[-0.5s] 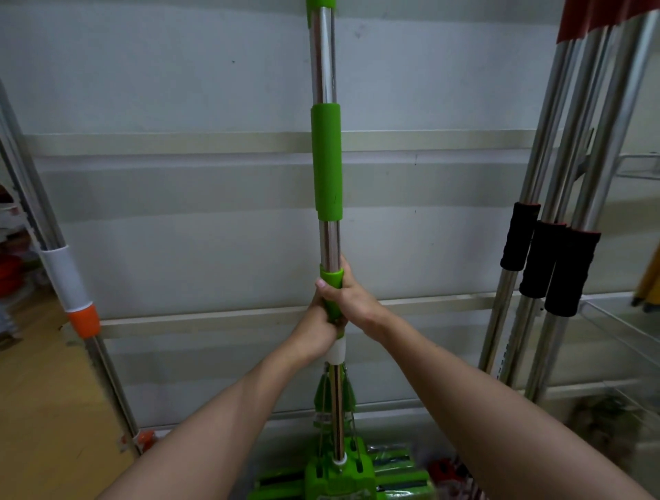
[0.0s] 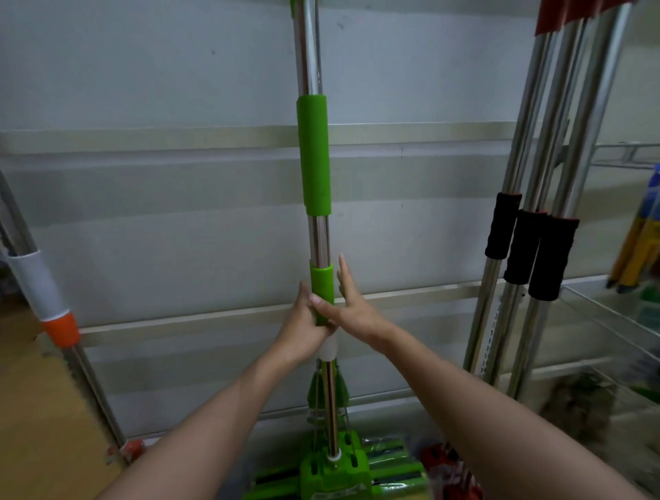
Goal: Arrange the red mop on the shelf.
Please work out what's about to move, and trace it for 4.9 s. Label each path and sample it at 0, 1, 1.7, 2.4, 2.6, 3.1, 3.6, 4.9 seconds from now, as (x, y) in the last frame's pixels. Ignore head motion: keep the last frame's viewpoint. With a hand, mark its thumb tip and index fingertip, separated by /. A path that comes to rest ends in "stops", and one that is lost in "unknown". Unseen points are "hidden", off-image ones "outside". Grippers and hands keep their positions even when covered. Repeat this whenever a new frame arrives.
red mop with black grip: (551, 264) (551, 264) (562, 260) (553, 260) (554, 263) (535, 265) (533, 266) (503, 262)
left hand: (339, 319)/(319, 279) (517, 320)/(481, 238) (581, 286)/(592, 225) (556, 280)/(535, 234) (557, 284)/(529, 239) (542, 313)/(506, 273) (538, 323)/(505, 279) (527, 397)/(513, 341)
right hand: (308, 298)/(339, 254) (515, 281)/(560, 241) (532, 259)/(537, 215) (535, 229)/(547, 166) (538, 228)/(552, 169) (528, 268)/(533, 225) (528, 292)/(532, 246) (514, 382)/(503, 349)

